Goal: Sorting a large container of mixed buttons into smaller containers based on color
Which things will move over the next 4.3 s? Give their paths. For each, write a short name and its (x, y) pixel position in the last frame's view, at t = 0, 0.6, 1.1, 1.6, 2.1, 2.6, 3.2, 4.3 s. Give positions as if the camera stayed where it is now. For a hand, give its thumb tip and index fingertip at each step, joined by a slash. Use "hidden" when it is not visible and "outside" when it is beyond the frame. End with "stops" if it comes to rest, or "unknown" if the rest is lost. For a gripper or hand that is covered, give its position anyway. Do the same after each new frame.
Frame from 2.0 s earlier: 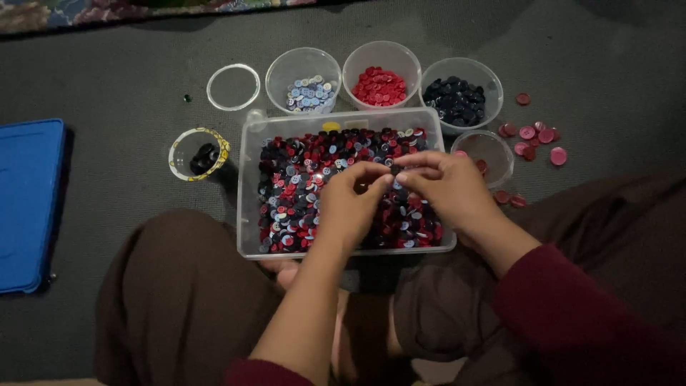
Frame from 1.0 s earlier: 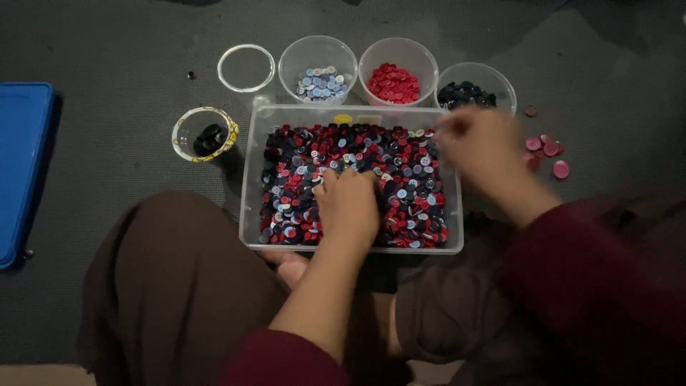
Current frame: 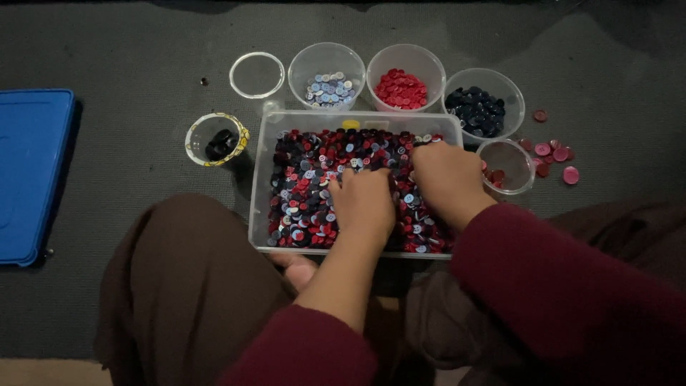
small dark button: hidden (400, 157) (431, 133) hidden hidden hidden hidden hidden
small dark button: hidden (397, 170) (418, 157) (426, 157) (469, 110) hidden hidden hidden
left hand: (380, 189)/(389, 182) (395, 179)/(395, 175) (412, 163)/(413, 160) (420, 164)/(422, 164) (468, 121)/(460, 109) (400, 218)/(402, 211) (393, 210)/(395, 208) (391, 213)/(387, 209)
right hand: (427, 164)/(429, 174) (406, 158)/(408, 155) (445, 136)/(437, 135) (483, 112)/(482, 92) (423, 236)/(411, 216) (414, 240)/(413, 223) (417, 237)/(418, 233) (415, 236)/(411, 229)

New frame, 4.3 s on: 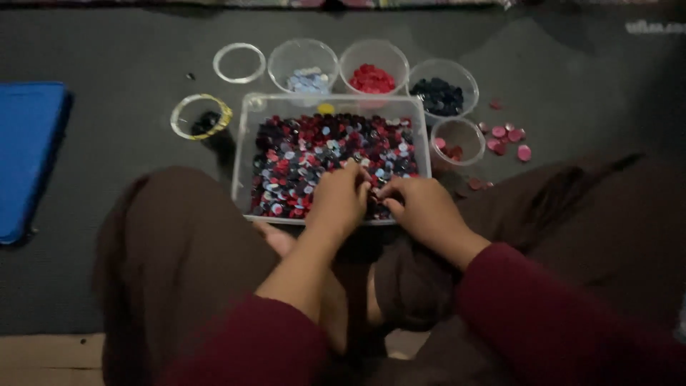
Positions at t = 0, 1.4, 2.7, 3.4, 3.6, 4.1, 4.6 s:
small dark button: (376, 195) (402, 152) (388, 161) (440, 70) hidden hidden hidden
left hand: (366, 187)/(363, 184) (370, 167)/(371, 164) (381, 166)/(380, 164) (391, 151)/(389, 150) (386, 118)/(385, 120) (424, 106)/(414, 104) (356, 197)/(357, 189)
right hand: (387, 203)/(385, 198) (409, 152)/(406, 149) (405, 170)/(391, 158) (450, 74)/(443, 69) (450, 91)/(441, 88) (384, 169)/(374, 169) (381, 204)/(374, 187)

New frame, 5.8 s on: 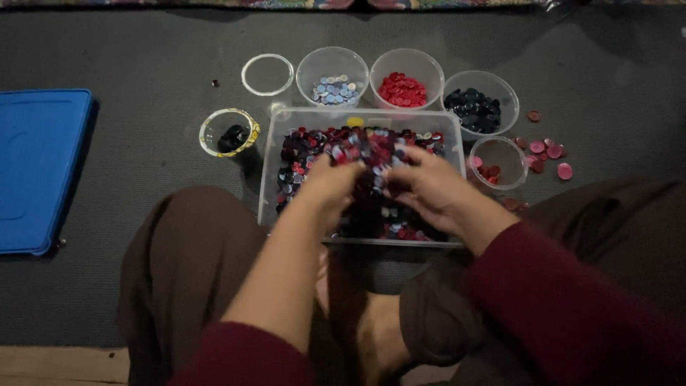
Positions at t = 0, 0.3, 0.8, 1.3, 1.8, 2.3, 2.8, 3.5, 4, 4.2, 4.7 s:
left hand: (367, 165)/(350, 161) (338, 168)/(330, 166) (340, 185)/(345, 179) (363, 191)/(367, 182) (377, 187)/(379, 183) (389, 181)/(387, 175) (387, 182)/(380, 180) (384, 192)/(381, 189) (373, 187)/(372, 186) (370, 185)/(369, 184) (398, 105)/(395, 106)
right hand: (381, 176)/(391, 145) (407, 172)/(406, 145) (405, 202)/(400, 184) (417, 192)/(411, 180) (401, 205)/(400, 194) (407, 207)/(404, 199) (403, 159)/(399, 153) (412, 190)/(409, 178) (403, 191)/(408, 184) (406, 195)/(409, 190) (413, 197)/(407, 189)

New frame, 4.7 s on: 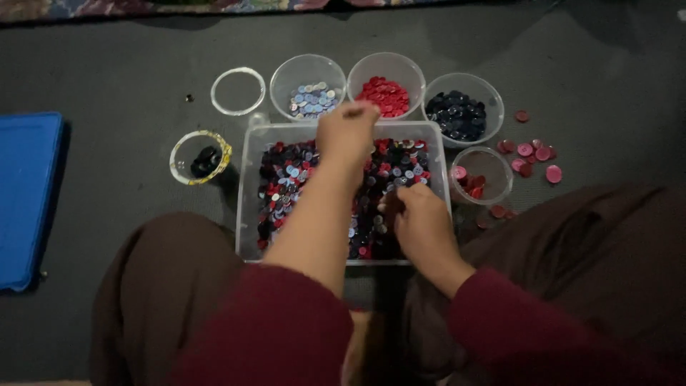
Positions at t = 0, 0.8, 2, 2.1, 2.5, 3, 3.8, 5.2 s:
small dark button: hidden hidden (372, 201) (372, 200) (378, 199) (393, 179) hidden hidden
left hand: (377, 115)/(375, 114) (346, 202)/(357, 199) (355, 204)/(357, 202) (357, 205)/(359, 204) (364, 210)/(368, 207) (359, 193)/(363, 189) (363, 210)/(362, 202) (353, 196)/(346, 193)
right hand: (397, 211)/(392, 203) (387, 152)/(386, 154) (384, 208)/(382, 204) (388, 205)/(385, 198) (389, 203)/(388, 199) (400, 177)/(396, 179) (407, 148)/(403, 147) (375, 172)/(373, 168)

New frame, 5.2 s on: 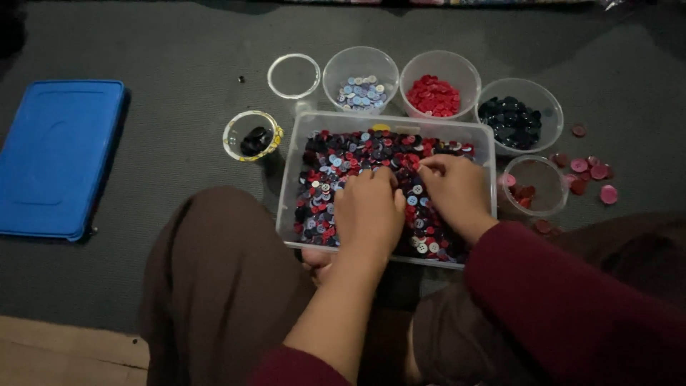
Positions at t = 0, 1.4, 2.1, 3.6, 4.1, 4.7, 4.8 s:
small dark button: hidden (409, 174) (514, 100) hidden hidden hidden hidden
left hand: (398, 193)/(391, 190) (403, 183)/(402, 175) (387, 189)/(384, 184) (393, 192)/(391, 187) (405, 199)/(403, 195) (414, 195)/(408, 190) (415, 195)/(411, 192)
right hand: (421, 171)/(419, 167) (421, 187)/(418, 179) (520, 104)/(515, 100) (435, 193)/(446, 193) (437, 196)/(444, 193) (465, 157)/(466, 152) (491, 137)/(487, 133)

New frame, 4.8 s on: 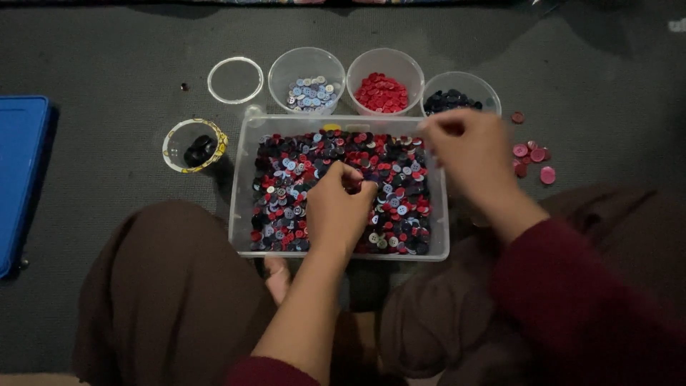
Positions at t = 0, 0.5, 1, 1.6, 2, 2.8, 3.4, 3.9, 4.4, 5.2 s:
left hand: (365, 189)/(361, 186) (376, 180)/(378, 175) (376, 189)/(370, 178) (355, 185)/(354, 179) (356, 181)/(349, 175) (352, 184)/(349, 179) (363, 161)/(359, 163) (358, 187)/(350, 174) (311, 191)/(291, 170) (321, 181)/(325, 164)
right hand: (430, 128)/(427, 124) (422, 134)/(422, 126) (429, 142)/(430, 138) (401, 182)/(395, 168) (379, 210)/(381, 201) (379, 155)/(383, 170) (383, 196)/(379, 189) (391, 207)/(390, 199) (372, 214)/(386, 171) (382, 219)/(364, 213)

